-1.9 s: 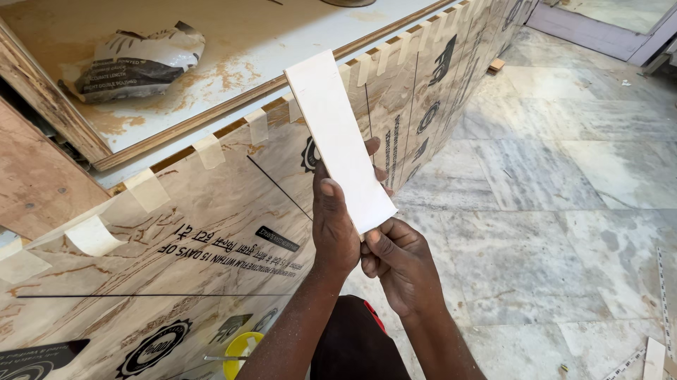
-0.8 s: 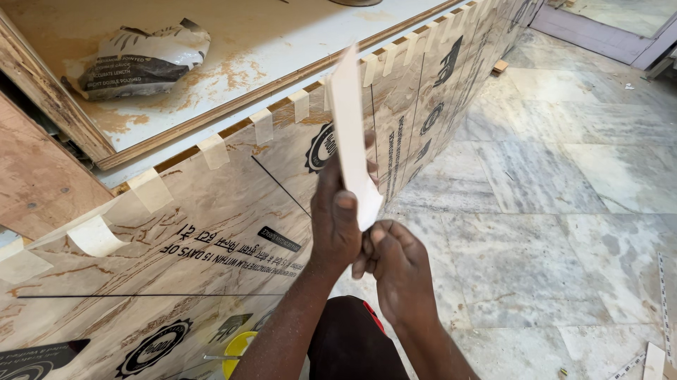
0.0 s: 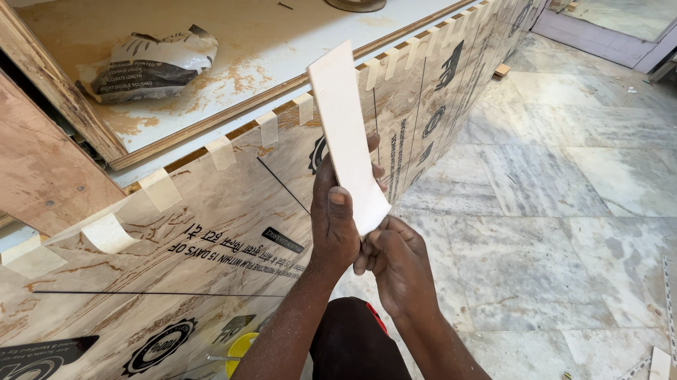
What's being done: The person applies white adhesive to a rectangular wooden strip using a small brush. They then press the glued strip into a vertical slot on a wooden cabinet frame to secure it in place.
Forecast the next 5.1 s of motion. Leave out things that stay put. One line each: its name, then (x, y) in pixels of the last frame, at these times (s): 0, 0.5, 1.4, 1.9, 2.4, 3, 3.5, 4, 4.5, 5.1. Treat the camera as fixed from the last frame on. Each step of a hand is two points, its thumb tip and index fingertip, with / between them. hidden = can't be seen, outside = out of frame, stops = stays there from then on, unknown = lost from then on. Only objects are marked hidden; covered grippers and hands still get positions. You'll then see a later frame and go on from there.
rectangular wooden strip: (348, 139) (344, 132) (339, 127) (356, 134) (328, 125) (357, 145) (347, 143) (319, 144) (338, 152) (317, 159)
white backing film: (348, 139) (344, 132) (339, 127) (356, 134) (328, 125) (357, 145) (347, 143) (319, 144) (338, 152) (317, 159)
left hand: (336, 192)/(355, 137) (332, 191)/(357, 134) (330, 194)/(355, 132) (345, 204)/(359, 137) (324, 201)/(346, 134) (341, 209)/(362, 141) (332, 212)/(351, 146) (310, 205)/(333, 149) (326, 213)/(340, 153) (295, 183)/(316, 139)
right hand: (377, 234)/(366, 236) (375, 226)/(361, 234) (373, 231)/(365, 243) (369, 234)/(359, 237) (371, 233)/(361, 245) (359, 247)/(348, 246) (357, 243)/(345, 243) (369, 238)/(359, 249) (348, 239)/(341, 247) (370, 252)/(379, 250)

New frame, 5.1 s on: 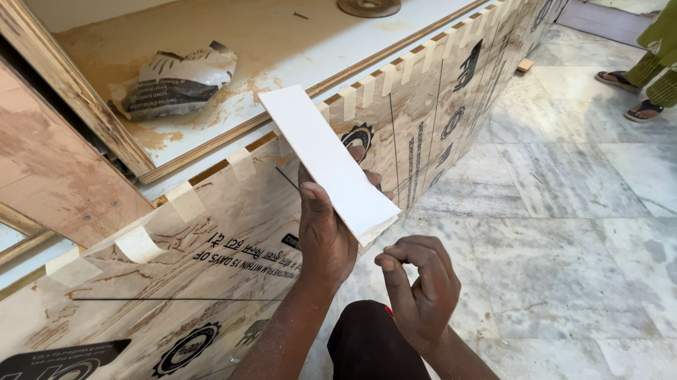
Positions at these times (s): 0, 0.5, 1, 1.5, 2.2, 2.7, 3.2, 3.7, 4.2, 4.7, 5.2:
rectangular wooden strip: (327, 165) (325, 163) (333, 162) (337, 168) (341, 168) (359, 244) (338, 283) outside outside outside outside
white backing film: (327, 165) (325, 163) (333, 162) (337, 168) (341, 168) (427, 120) (538, 165) hidden hidden hidden hidden
small yellow glue brush: (241, 366) (241, 366) (241, 366) (241, 366) (241, 366) (241, 366) (241, 366) (241, 366) (241, 366) outside hidden
left hand: (305, 189)/(326, 145) (317, 192)/(312, 143) (318, 185)/(324, 142) (306, 182)/(326, 144) (312, 184)/(339, 147) (324, 249)/(366, 214) (292, 296)/(349, 259) outside outside outside outside
right hand: (382, 256)/(391, 253) (380, 242)/(389, 240) (434, 218)/(425, 216) (421, 223)/(425, 222) (375, 251)/(385, 237) (483, 52)/(482, 63) (548, 191)/(557, 198) (345, 310)/(335, 306) (279, 362)/(276, 360) (281, 359)/(276, 359) (293, 356)/(291, 353)

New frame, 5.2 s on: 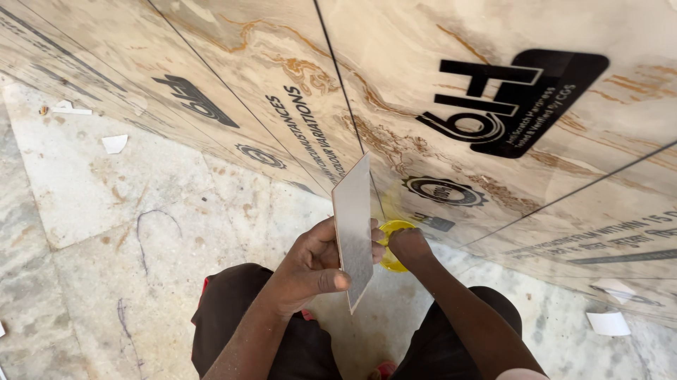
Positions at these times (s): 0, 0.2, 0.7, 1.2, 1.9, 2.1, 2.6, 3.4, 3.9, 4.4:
rectangular wooden strip: (354, 230) (349, 224) (349, 222) (352, 223) (361, 218) (367, 222) (493, 255) outside outside outside
small yellow glue brush: hidden hidden hidden hidden (390, 239) (402, 242) (520, 300) outside outside outside
left hand: (343, 281)/(365, 221) (340, 274)/(361, 215) (337, 271)/(362, 215) (340, 269)/(364, 217) (349, 261)/(373, 211) (355, 267)/(375, 214) (455, 302)/(491, 248) outside outside outside
right hand: (399, 242)/(400, 239) (399, 242)/(398, 238) (403, 242)/(401, 239) (401, 243)/(399, 238) (392, 237)/(389, 233) (416, 242)/(414, 238) (536, 310)/(526, 303) outside outside outside

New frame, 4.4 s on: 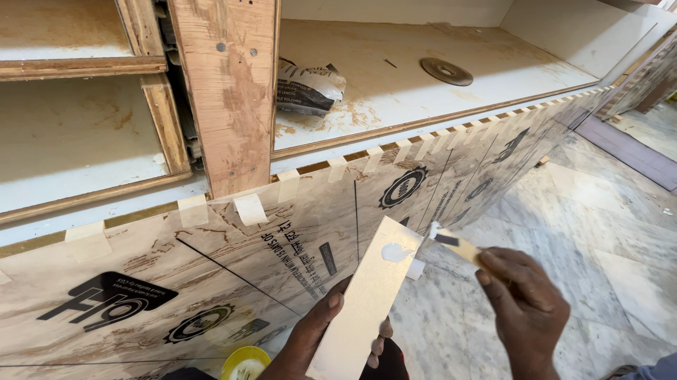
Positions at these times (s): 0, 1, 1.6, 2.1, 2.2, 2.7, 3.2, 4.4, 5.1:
rectangular wooden strip: (366, 302) (368, 305) (364, 306) (362, 315) (360, 312) (353, 312) (346, 307) (343, 303) (340, 305)
small yellow glue brush: (463, 248) (444, 268) (451, 222) (441, 231) (447, 223) (445, 222) (448, 243) (446, 266) (425, 262)
left hand: (335, 289)/(375, 282) (340, 299)/(384, 286) (336, 305)/(375, 294) (338, 307)/(371, 295) (335, 305)/(372, 297) (329, 301)/(364, 300) (324, 300)/(364, 292) (311, 300)/(347, 287) (307, 297)/(347, 284)
right hand: (480, 272)/(486, 257) (464, 280)/(482, 271) (469, 220)/(486, 214) (449, 227)/(463, 217) (460, 217)/(476, 210) (456, 216)/(468, 205) (462, 233)/(475, 227) (485, 259)/(489, 264) (440, 282)/(448, 265)

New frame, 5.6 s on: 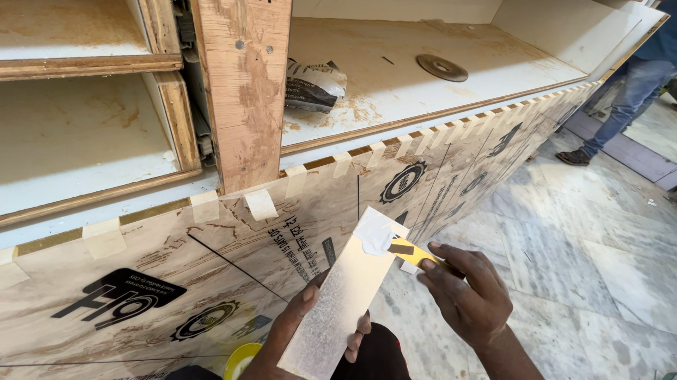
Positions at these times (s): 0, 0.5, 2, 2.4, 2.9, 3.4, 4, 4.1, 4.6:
rectangular wooden strip: (344, 296) (349, 297) (348, 274) (354, 273) (354, 274) (359, 279) (355, 276) stops
small yellow glue brush: (417, 254) (400, 250) (425, 255) (407, 235) (396, 255) (390, 249) (370, 247) (360, 248) (386, 236)
left hand: (308, 283)/(352, 282) (317, 287)/(360, 281) (315, 272)/(356, 269) (319, 270)/(365, 275) (321, 278)/(361, 267) (331, 286)/(367, 269) (327, 285)/(360, 265) (325, 285)/(358, 267) (321, 283)/(356, 263)
right hand: (417, 276)/(426, 261) (406, 266)/(418, 260) (436, 267)/(439, 259) (420, 254)/(424, 241) (400, 268)/(410, 269) (389, 258)/(399, 263) (367, 266)/(377, 260) (363, 271)/(373, 267) (395, 258)/(403, 252)

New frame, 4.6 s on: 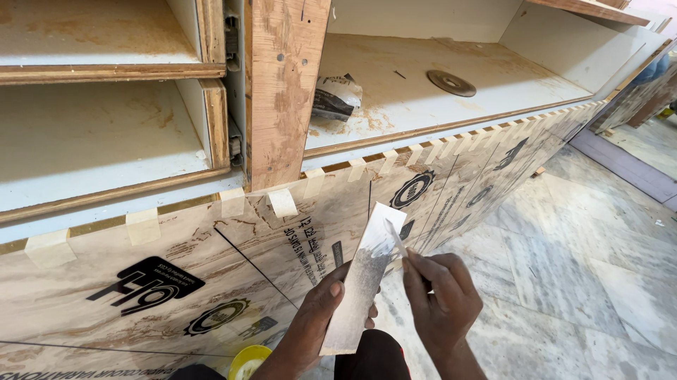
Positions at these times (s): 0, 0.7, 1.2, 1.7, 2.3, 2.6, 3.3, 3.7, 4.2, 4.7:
rectangular wooden strip: (363, 279) (354, 273) (356, 271) (355, 272) (343, 283) (350, 292) (343, 293) (269, 366) outside outside
small yellow glue brush: (399, 242) (403, 233) (368, 257) (379, 250) (384, 289) (402, 239) (385, 319) (350, 342) hidden hidden
left hand: (335, 283)/(368, 268) (322, 276)/(358, 263) (327, 274)/(358, 265) (321, 276)/(352, 267) (305, 281)/(345, 281) (315, 292)/(353, 287) (313, 294)/(345, 294) outside/(273, 362) outside outside
right hand: (407, 263)/(415, 258) (411, 250)/(417, 247) (374, 280)/(376, 275) (388, 267)/(391, 266) (397, 307)/(395, 298) (410, 252)/(411, 250) (401, 334)/(395, 323) (364, 350)/(357, 337) outside outside

